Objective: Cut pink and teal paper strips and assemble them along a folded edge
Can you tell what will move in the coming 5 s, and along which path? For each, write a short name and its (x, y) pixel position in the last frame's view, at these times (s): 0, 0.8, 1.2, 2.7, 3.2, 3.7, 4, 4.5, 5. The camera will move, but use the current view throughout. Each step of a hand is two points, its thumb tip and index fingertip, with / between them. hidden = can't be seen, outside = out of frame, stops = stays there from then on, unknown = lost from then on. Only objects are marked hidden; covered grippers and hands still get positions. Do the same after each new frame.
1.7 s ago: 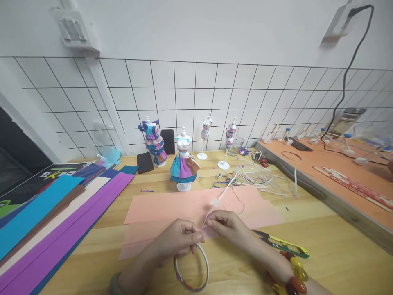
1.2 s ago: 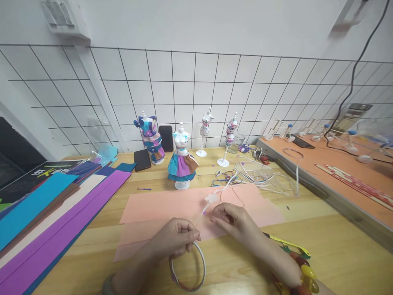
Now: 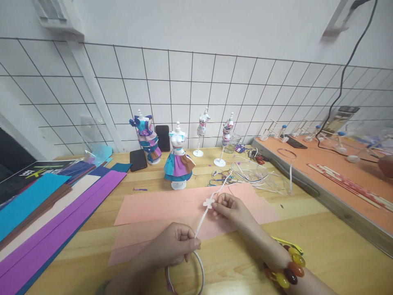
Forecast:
small white paper flower: (208, 203) (213, 204) (212, 198) (201, 213) (201, 215) (202, 217) (201, 217) (199, 226) (202, 222)
left hand: (204, 240)/(194, 249) (203, 239)/(192, 248) (205, 256)/(202, 221) (200, 235)/(205, 229) (201, 235)/(204, 228) (199, 234)/(201, 229) (197, 234)/(200, 226) (197, 235)/(203, 229) (197, 224)/(199, 231)
right hand: (212, 202)/(221, 207) (216, 203)/(219, 204) (218, 199)/(219, 200) (206, 219)/(203, 225) (205, 215)/(205, 223) (204, 215)/(204, 223) (205, 212)/(206, 221) (200, 219)/(197, 219) (203, 218)/(200, 218)

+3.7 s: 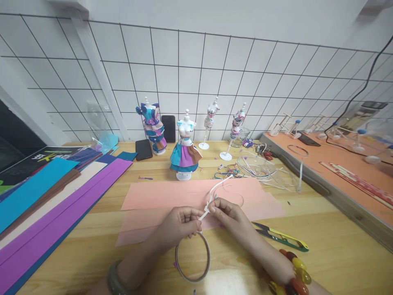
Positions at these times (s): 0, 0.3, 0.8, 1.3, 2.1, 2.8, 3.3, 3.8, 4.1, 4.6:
thin roll of double-sided tape: (192, 256) (192, 256) (190, 259) (186, 263) (185, 263) (185, 262) (187, 265) (188, 258) stops
small white paper flower: (208, 207) (207, 208) (204, 216) (207, 213) (209, 163) (204, 167) stops
curled scrap of used tape: (236, 197) (236, 197) (236, 197) (236, 197) (236, 197) (236, 197) (236, 197) (232, 204) (242, 204) (246, 180)
left hand: (204, 223)/(206, 219) (202, 223)/(205, 217) (202, 225)/(208, 219) (202, 214)/(203, 221) (205, 221)/(203, 223) (203, 220)/(203, 222) (200, 217)/(200, 220) (197, 211)/(198, 210) stops
right hand: (210, 206)/(209, 214) (211, 203)/(211, 212) (206, 210)/(202, 209) (209, 209)/(206, 209) (209, 160)/(210, 161) (215, 178)/(214, 182) (234, 169)/(228, 168) (229, 202)/(227, 202) (237, 189)/(232, 193) (246, 180)/(234, 170)

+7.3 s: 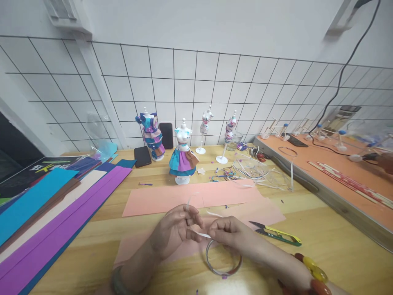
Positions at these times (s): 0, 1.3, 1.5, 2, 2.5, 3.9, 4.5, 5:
thin roll of double-sided tape: (223, 256) (267, 258) (270, 260) (259, 247) (256, 260) (231, 268) (216, 256) outside
left hand: (188, 214)/(197, 215) (177, 226)/(182, 222) (174, 207)/(175, 209) (191, 215)/(194, 219) (206, 228)/(205, 236) (189, 229)/(185, 237) (172, 252)/(171, 258) outside
right hand: (207, 230)/(216, 244) (241, 237)/(253, 248) (244, 243)/(255, 253) (234, 245)/(238, 252) (230, 232)/(243, 239) (230, 225)/(227, 235) (214, 241)/(221, 257) outside

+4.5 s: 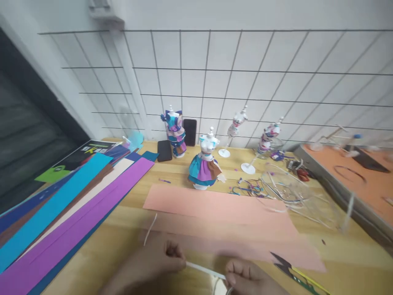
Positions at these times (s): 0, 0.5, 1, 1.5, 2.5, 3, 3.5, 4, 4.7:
thin roll of double-sided tape: (226, 288) outside outside (194, 283) (195, 279) stops
left hand: (182, 263)/(180, 267) outside (138, 247)/(133, 252) (132, 245)/(131, 250) (129, 247)/(129, 250) (129, 247)/(126, 252) (129, 247)/(122, 252) (131, 246)/(125, 249) (130, 247)/(126, 248)
right hand: (226, 274)/(232, 288) outside (173, 259)/(183, 267) (179, 251)/(189, 261) (181, 249)/(191, 259) stops

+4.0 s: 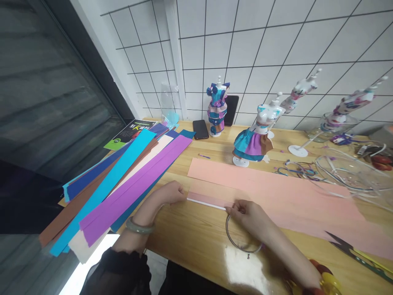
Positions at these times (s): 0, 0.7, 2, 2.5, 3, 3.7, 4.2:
left hand: (183, 200)/(179, 201) (183, 200)/(180, 200) (183, 200)/(179, 198) (177, 197)/(169, 197) (197, 212)/(196, 199) (211, 222)/(212, 203) (211, 226)/(217, 206)

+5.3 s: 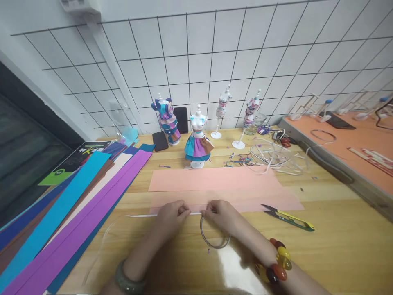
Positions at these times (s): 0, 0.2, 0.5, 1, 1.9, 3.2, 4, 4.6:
thin roll of double-sided tape: (216, 229) (218, 229) (225, 227) (236, 224) (244, 225) (247, 228) stops
right hand: (205, 212)/(209, 218) (207, 212)/(210, 217) (210, 209)/(216, 216) (221, 207)/(229, 214) (229, 207)/(235, 215) (231, 211)/(239, 214) (233, 213)/(239, 214) (233, 214)/(239, 213)

